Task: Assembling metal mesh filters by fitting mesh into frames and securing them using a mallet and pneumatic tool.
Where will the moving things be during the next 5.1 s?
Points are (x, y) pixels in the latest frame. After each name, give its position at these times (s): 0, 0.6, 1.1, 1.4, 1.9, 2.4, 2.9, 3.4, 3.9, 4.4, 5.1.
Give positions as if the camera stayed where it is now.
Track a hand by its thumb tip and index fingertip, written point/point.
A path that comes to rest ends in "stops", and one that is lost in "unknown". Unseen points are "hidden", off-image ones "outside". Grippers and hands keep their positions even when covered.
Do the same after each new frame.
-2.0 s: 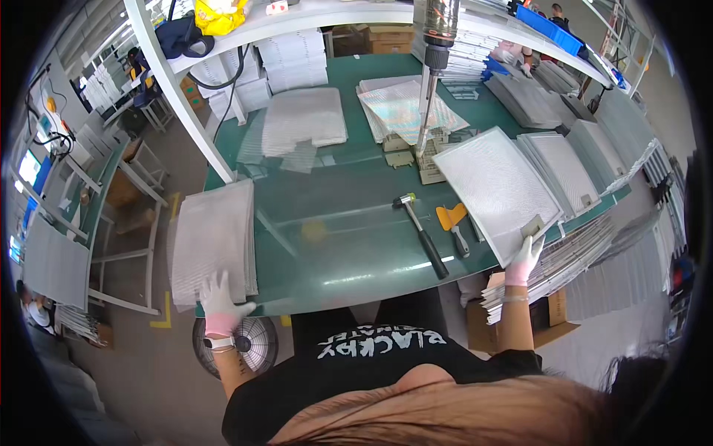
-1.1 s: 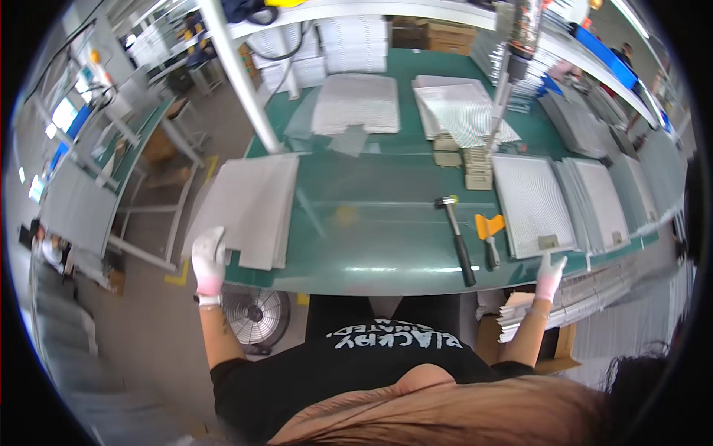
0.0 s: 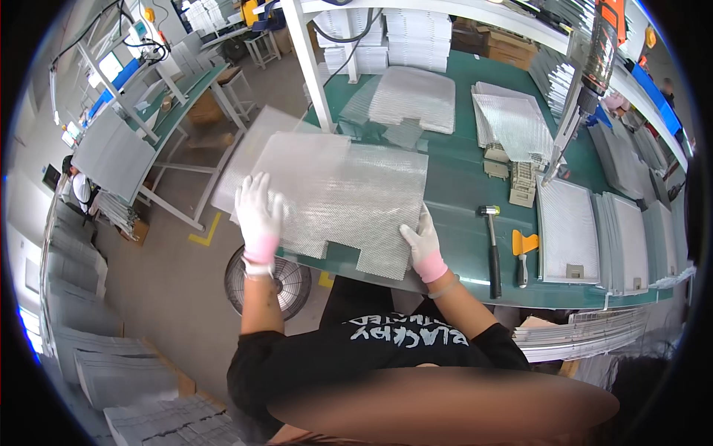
notched metal mesh sheet: (362, 209) (418, 224) (419, 219) (419, 219) (419, 219) hidden hidden hidden hidden hidden hidden
notched metal mesh sheet: (284, 173) (418, 220) (425, 218) (418, 219) (419, 216) (417, 219) (419, 220) (424, 213) (424, 213) (424, 213) hidden
shiny coarse mesh sheet: (514, 126) (514, 126) (514, 126) (514, 126) (514, 126) (514, 126) (514, 126) (519, 114) (516, 115) (423, 169) (422, 211)
left hand: (279, 194)/(265, 176) (372, 252)/(357, 224) (374, 241)/(364, 212) (372, 237)/(364, 210) (381, 246)/(374, 217) (381, 248)/(374, 220) (380, 245)/(375, 217) (373, 245)/(363, 209) (393, 246)/(394, 218) (370, 219)/(371, 200) (391, 243)/(380, 211)
right hand: (403, 227)/(416, 198) (454, 253)/(474, 230) (461, 251)/(492, 222) (462, 254)/(484, 222) (458, 260)/(475, 227) (449, 261)/(465, 235) (458, 256)/(468, 234) (522, 131)/(545, 132) (538, 145)/(565, 141) (479, 248)/(508, 211) (458, 258)/(477, 231)

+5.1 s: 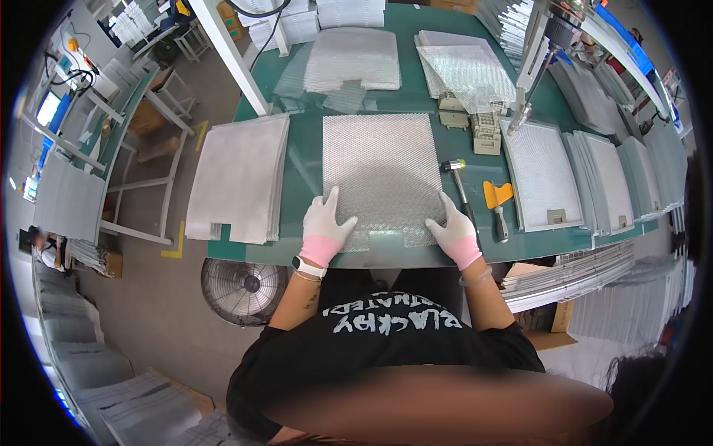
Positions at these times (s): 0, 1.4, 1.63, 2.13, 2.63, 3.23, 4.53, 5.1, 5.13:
shiny coarse mesh sheet: (381, 178) (383, 201) (383, 201) (384, 201) (385, 203) (384, 205) (383, 204) (388, 205) (389, 206)
gray plastic latch: hidden hidden (391, 306) (379, 300) (377, 302) (382, 301) (394, 300) (396, 281) (397, 281)
left hand: (354, 219)/(335, 187) (362, 267)/(374, 270) (354, 272)/(363, 273) (328, 261)/(334, 270) (340, 269)/(327, 279) (341, 277)/(341, 286) (345, 291)/(352, 294) (370, 273)/(373, 277) (369, 270)/(375, 275)
right hand: (430, 221)/(445, 190) (438, 226)/(437, 215) (392, 303)/(389, 281) (383, 293)/(389, 252) (379, 298)/(386, 257) (384, 299)/(387, 262) (401, 301)/(399, 287) (402, 278)/(396, 279) (401, 278)/(395, 281)

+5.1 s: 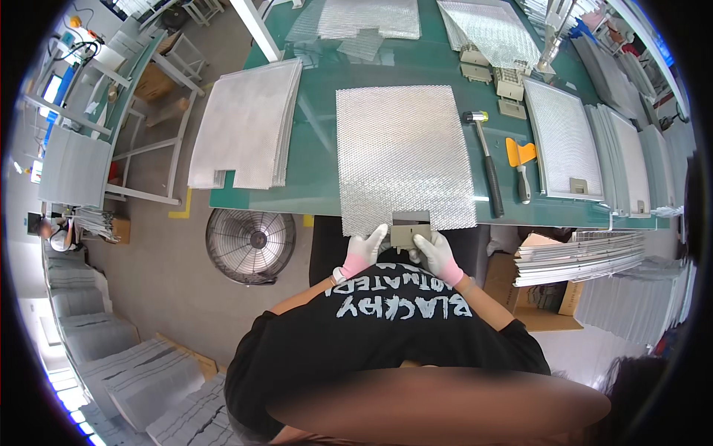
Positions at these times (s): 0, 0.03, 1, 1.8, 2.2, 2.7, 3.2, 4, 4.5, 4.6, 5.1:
shiny coarse mesh sheet: (403, 156) (404, 156) (404, 157) (414, 179) (413, 178) (410, 127) (410, 127) (410, 127) (401, 118) (390, 113) (398, 135)
gray plastic latch: (410, 235) (411, 234) (409, 232) (451, 248) (448, 245) (403, 182) (403, 182) (403, 182) (392, 168) (384, 165) (383, 169)
bendable aluminum frame strip: hidden hidden hidden hidden hidden hidden (478, 248) (402, 298) (442, 241) (437, 235) (448, 249)
left hand: (381, 228)/(384, 233) (381, 225)/(386, 231) (389, 269)/(391, 258) (435, 235)/(450, 209) (432, 234)/(447, 209) (418, 229)/(434, 217) (457, 254)/(466, 240) (334, 187)/(352, 191) (363, 104)/(340, 85) (360, 103)/(340, 85) (397, 196)/(392, 174)
right hand: (415, 235)/(408, 236) (414, 235)/(407, 238) (415, 235)/(407, 236) (453, 232)/(450, 231) (445, 229)/(438, 227) (518, 252)/(517, 248) (407, 265)/(412, 264) (549, 136)/(537, 141) (451, 148)/(457, 140) (446, 147)/(450, 140) (449, 184)/(456, 178)

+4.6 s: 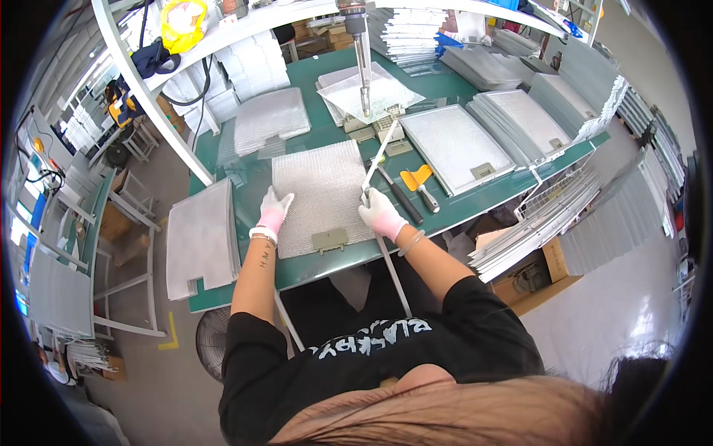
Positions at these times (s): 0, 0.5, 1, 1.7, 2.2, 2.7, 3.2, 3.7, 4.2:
shiny coarse mesh sheet: (323, 196) (327, 208) (324, 198) (322, 183) (324, 189) (319, 191) (306, 157) (233, 84) (307, 40)
gray plastic latch: (330, 239) (327, 240) (323, 241) (324, 219) (335, 224) (330, 225) (330, 233) (276, 203) (326, 146)
bendable aluminum frame strip: (393, 279) (402, 282) (405, 294) (413, 300) (422, 278) (417, 285) (422, 287) (344, 294) (332, 240)
left hand: (296, 194)/(278, 185) (340, 253)/(331, 238) (362, 240)/(369, 237) (367, 207)/(366, 201) (367, 214)/(374, 206) (276, 236)/(268, 221) (256, 256)/(236, 227) (200, 248)/(184, 225) (240, 175)/(232, 161)
right hand: (368, 203)/(370, 197) (380, 230)/(385, 224) (390, 246)/(393, 223) (394, 246)/(390, 226) (369, 200)/(369, 195) (375, 206)/(375, 206) (389, 207)/(383, 201) (363, 167)/(352, 148) (395, 125)/(394, 116)

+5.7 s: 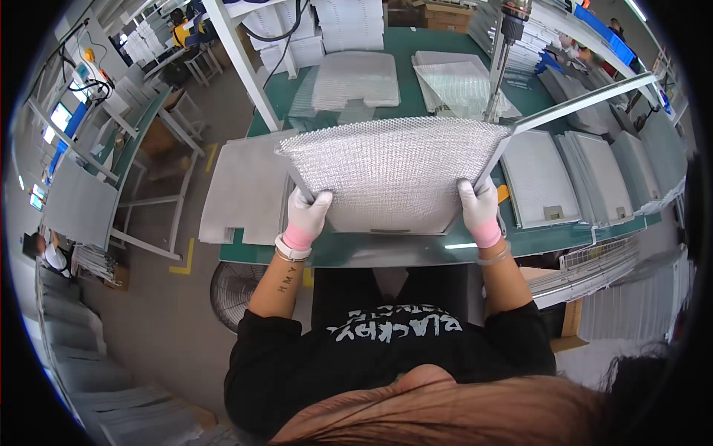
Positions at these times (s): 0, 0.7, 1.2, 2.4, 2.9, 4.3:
shiny coarse mesh sheet: (393, 178) (399, 199) (399, 297) (384, 161) (390, 176) (392, 272)
gray plastic latch: (390, 232) (391, 232) (392, 231) (384, 216) hidden (383, 223)
bendable aluminum frame strip: (390, 234) (400, 223) (399, 297) (384, 171) (391, 185) (392, 272)
left hand: (329, 190)/(325, 170) (308, 201)/(308, 186) (375, 269)/(384, 237) (306, 129)/(300, 124) (309, 169)/(304, 158) (336, 261)/(347, 229)
right hand: (461, 177)/(461, 166) (496, 175)/(492, 175) (484, 328)/(482, 313) (428, 215)/(444, 191) (484, 147)/(484, 141) (492, 272)/(489, 252)

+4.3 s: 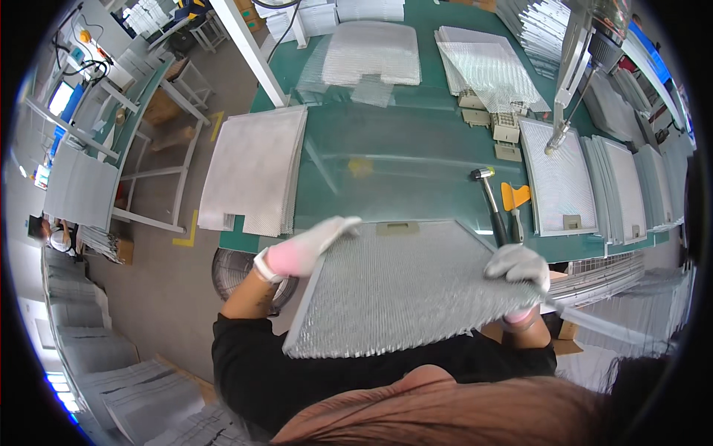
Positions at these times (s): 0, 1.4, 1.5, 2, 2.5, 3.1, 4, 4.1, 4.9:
shiny coarse mesh sheet: (403, 284) (421, 206) (419, 203) (415, 199) (412, 213) (404, 233) (394, 208) (394, 207) (398, 218)
gray plastic latch: (397, 229) hidden hidden (409, 248) (412, 257) (404, 268) (388, 261) stops
bendable aluminum frame strip: (403, 284) (421, 209) (420, 209) (415, 205) (413, 207) (405, 226) (393, 203) (393, 203) (397, 213)
left hand: (343, 260)/(356, 227) (333, 200)/(330, 189) (324, 196)/(321, 185) (318, 173)/(312, 158) (323, 189)/(322, 180) (335, 201)/(328, 189) (311, 152)/(288, 132) (310, 152)/(287, 131) (320, 168)/(299, 144)
right hand: (510, 302)/(509, 275) (538, 180)/(539, 165) (530, 181)/(561, 154) (519, 173)/(604, 152) (528, 202)/(517, 179) (472, 203)/(444, 192) (437, 168)/(378, 139) (438, 167)/(379, 139) (413, 177)/(364, 150)

